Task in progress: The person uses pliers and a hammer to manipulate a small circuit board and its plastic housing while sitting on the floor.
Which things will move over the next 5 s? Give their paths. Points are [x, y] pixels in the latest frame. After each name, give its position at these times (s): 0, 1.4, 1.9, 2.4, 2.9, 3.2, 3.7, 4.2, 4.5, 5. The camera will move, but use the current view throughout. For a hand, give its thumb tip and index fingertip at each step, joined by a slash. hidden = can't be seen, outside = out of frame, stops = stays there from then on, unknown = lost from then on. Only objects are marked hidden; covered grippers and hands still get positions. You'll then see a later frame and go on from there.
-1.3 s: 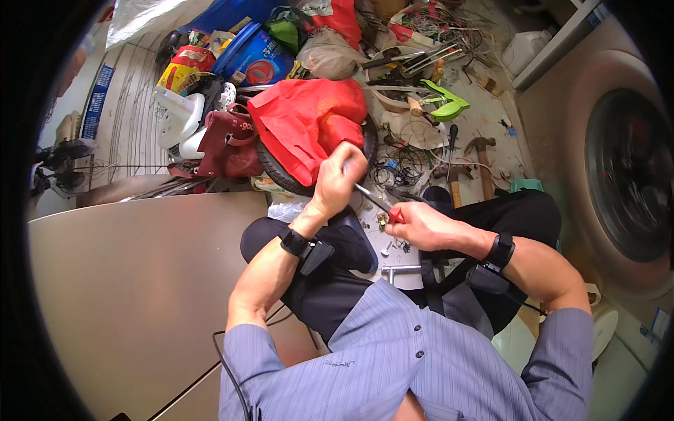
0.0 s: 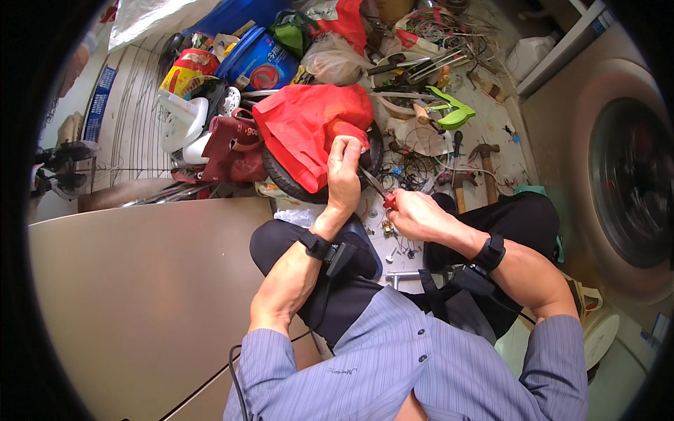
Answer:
red-handled long-nose pliers: [385, 197] [372, 198] [369, 200] [372, 193] [378, 199] [365, 201] [372, 189] [378, 187] [379, 190] [374, 181]
black plastic housing with circuit board: [357, 159] [349, 153] [336, 148] [336, 151] [322, 149] [320, 152] [330, 150] [342, 151] [347, 151] [331, 154]
left hand: [355, 141]/[361, 147] [333, 136]/[341, 144] [320, 129]/[337, 139] [317, 130]/[329, 139] [292, 129]/[316, 137] [289, 131]/[313, 137] [302, 127]/[319, 133] [322, 132]/[334, 136] [332, 135]/[341, 141] [317, 132]/[327, 141]
right hand: [397, 212]/[395, 205] [362, 216]/[369, 219] [359, 212]/[368, 220] [371, 212]/[374, 208] [364, 218]/[367, 226] [361, 221]/[365, 234] [381, 211]/[388, 205] [394, 207]/[395, 206] [386, 215]/[397, 214] [388, 191]/[392, 186]

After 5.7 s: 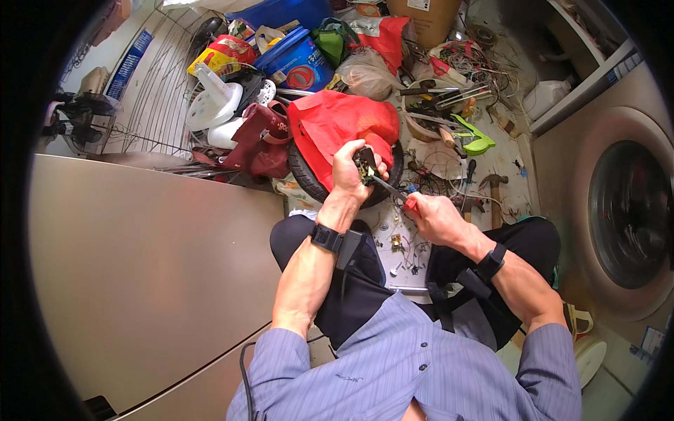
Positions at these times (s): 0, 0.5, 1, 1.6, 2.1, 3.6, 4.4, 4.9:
red-handled long-nose pliers: [403, 198] [408, 213] [406, 196] [405, 204] [398, 192] [417, 185] [410, 212] [405, 204]
black plastic housing with circuit board: [364, 164] [352, 155] [374, 156] [384, 160] [386, 158] [390, 173] [365, 147] [372, 151]
left hand: [359, 139]/[369, 151] [335, 127]/[348, 143] [357, 129]/[370, 139] [393, 147]/[394, 157] [380, 136]/[385, 147] [390, 137]/[397, 160] [354, 117]/[367, 134] [355, 123]/[369, 136]
right hand: [407, 210]/[410, 206] [417, 235]/[416, 228] [413, 217]/[414, 209] [400, 224]/[402, 215] [402, 204]/[406, 197] [430, 193]/[429, 186] [410, 241]/[412, 236] [404, 225]/[409, 218]

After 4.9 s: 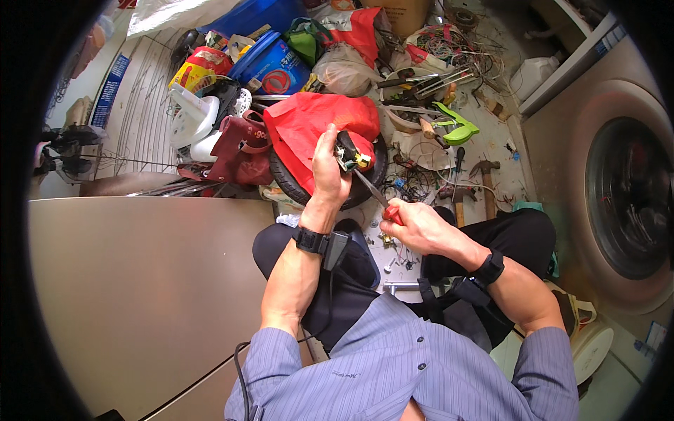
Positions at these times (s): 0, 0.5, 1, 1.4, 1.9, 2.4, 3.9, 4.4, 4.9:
red-handled long-nose pliers: [385, 204] [384, 202] [384, 195] [386, 191] [380, 190] [371, 201] [419, 222] [392, 223] [374, 230]
black plastic housing with circuit board: [347, 153] [348, 153] [348, 152] [348, 154] [349, 156] [343, 156] [342, 173] [342, 191] [351, 194]
left hand: [327, 125]/[342, 137] [330, 129]/[339, 137] [328, 129]/[337, 139] [330, 132]/[339, 136] [325, 134]/[337, 139] [328, 131]/[346, 141] [326, 150]/[346, 155] [320, 170]/[342, 172] [329, 174]/[347, 173]
right hand: [385, 226]/[391, 218] [394, 220]/[399, 213] [394, 211]/[401, 205] [402, 206]/[406, 199] [397, 201]/[400, 193] [374, 217]/[377, 211] [435, 239]/[439, 236] [395, 243]/[397, 239] [379, 247]/[381, 239]

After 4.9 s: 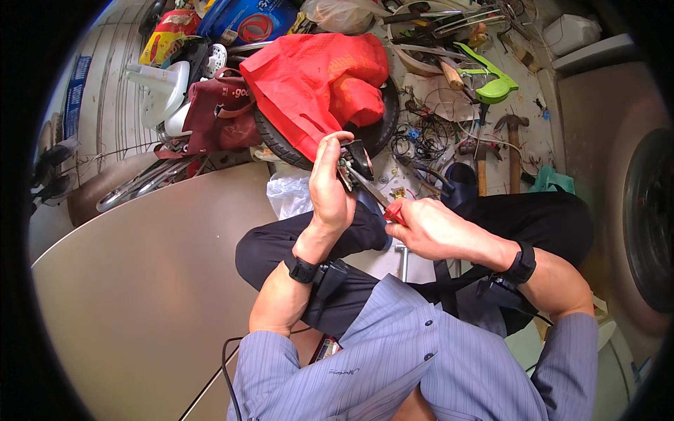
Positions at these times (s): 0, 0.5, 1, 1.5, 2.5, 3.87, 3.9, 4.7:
red-handled long-nose pliers: [385, 205] [387, 195] [392, 200] [389, 204] [385, 199] [392, 154] [392, 151] [397, 173]
black plastic housing with circuit board: [355, 163] [345, 158] [338, 155] [329, 153] [345, 154] [352, 123] [350, 122] [349, 130]
left hand: [325, 140]/[349, 135] [316, 137]/[341, 134] [307, 136]/[323, 127] [293, 136]/[313, 125] [348, 156]/[343, 132] [325, 92]/[335, 93] [321, 89]/[336, 95] [317, 99]/[344, 104]
right hand: [392, 228]/[394, 215] [404, 209]/[408, 200] [400, 222]/[404, 212] [401, 223]/[406, 214] [402, 219]/[407, 209] [406, 168]/[408, 157] [408, 165]/[409, 155] [399, 194]/[400, 185]

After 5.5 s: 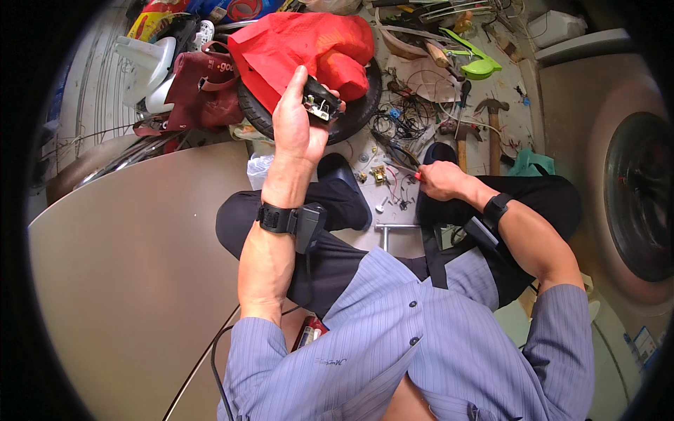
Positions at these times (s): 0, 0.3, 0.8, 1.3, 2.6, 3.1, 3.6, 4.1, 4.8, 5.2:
red-handled long-nose pliers: [411, 171] [425, 179] [418, 157] [384, 142] [374, 163] [370, 159] [373, 141] [375, 140] [375, 158] [383, 166]
black plastic housing with circuit board: [320, 101] [333, 103] [327, 104] [318, 109] [331, 114] [329, 108] [321, 112] [322, 114] [323, 111] [332, 115]
left hand: [298, 70]/[310, 78] [312, 73]/[325, 79] [305, 75]/[320, 82] [290, 83]/[314, 87] [292, 92]/[323, 92] [297, 81]/[318, 88] [289, 81]/[310, 92] [292, 84]/[315, 97] [294, 83]/[318, 97] [304, 84]/[328, 97]
right hand: [424, 184]/[426, 179] [440, 187]/[443, 183] [437, 169]/[441, 166] [398, 162]/[397, 150] [372, 184]/[373, 192] [363, 176]/[363, 187] [393, 153]/[392, 142] [395, 150]/[394, 141] [385, 180]/[386, 179] [396, 193]/[396, 191]

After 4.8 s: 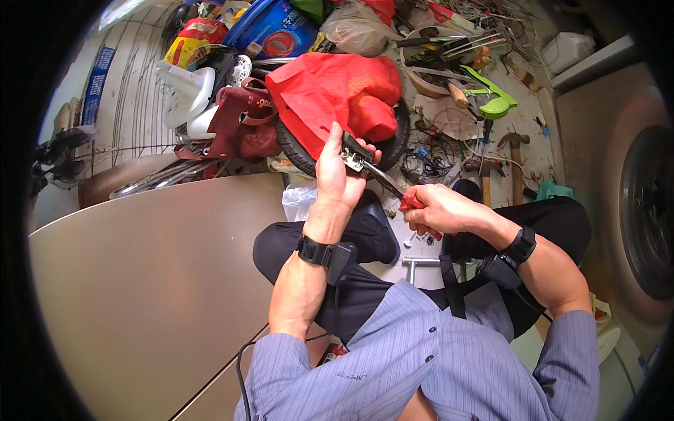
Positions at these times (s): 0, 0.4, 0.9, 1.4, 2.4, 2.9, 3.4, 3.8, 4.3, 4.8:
black plastic housing with circuit board: [355, 153] [363, 156] [373, 157] [368, 149] [376, 156] [362, 148] [373, 152] [369, 147] [356, 144] [362, 149]
left hand: [328, 126]/[350, 140] [338, 127]/[359, 140] [360, 128]/[372, 142] [347, 119]/[364, 135] [360, 125]/[374, 137] [343, 119]/[362, 132] [352, 123]/[369, 134] [344, 115]/[366, 128] [309, 115]/[357, 124] [326, 122]/[364, 130]
right hand: [411, 217]/[412, 216] [421, 229]/[420, 228] [424, 229]/[423, 226] [420, 223]/[425, 225] [431, 217]/[426, 220] [423, 221]/[412, 219] [416, 214]/[410, 217] [396, 212]/[398, 209] [389, 217]/[396, 222] [390, 234]/[403, 244]

